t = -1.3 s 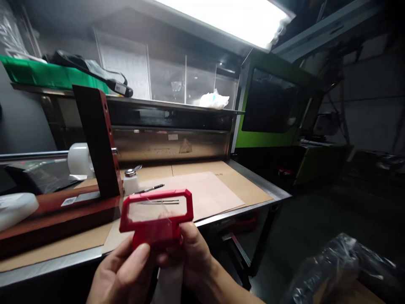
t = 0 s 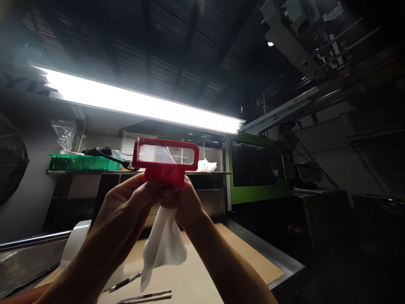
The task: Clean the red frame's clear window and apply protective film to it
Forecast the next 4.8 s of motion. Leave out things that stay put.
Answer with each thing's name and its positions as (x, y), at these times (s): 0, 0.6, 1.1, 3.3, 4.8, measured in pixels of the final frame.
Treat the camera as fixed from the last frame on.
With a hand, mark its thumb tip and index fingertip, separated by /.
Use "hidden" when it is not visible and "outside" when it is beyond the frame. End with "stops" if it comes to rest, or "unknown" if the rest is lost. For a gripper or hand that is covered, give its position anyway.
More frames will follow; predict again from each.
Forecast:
red frame with clear window: (166, 161) (164, 165) (161, 167) hidden outside
white cleaning cloth: (163, 242) (173, 239) (174, 232) outside outside
left hand: (166, 177)/(169, 174) (162, 182)/(167, 173) (158, 183)/(163, 174) unknown
right hand: (166, 179)/(175, 189) (164, 184)/(174, 194) (163, 183)/(173, 195) outside outside

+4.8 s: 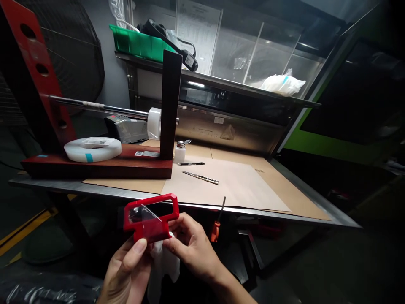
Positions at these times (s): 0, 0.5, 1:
red frame with clear window: (150, 219) (137, 218) (140, 220)
white cleaning cloth: (164, 266) (154, 257) (159, 270)
left hand: (149, 233)/(154, 229) (136, 229)/(141, 225) (137, 233)/(143, 231)
right hand: (160, 245)/(164, 229) (171, 247)/(170, 250) (171, 254)/(169, 260)

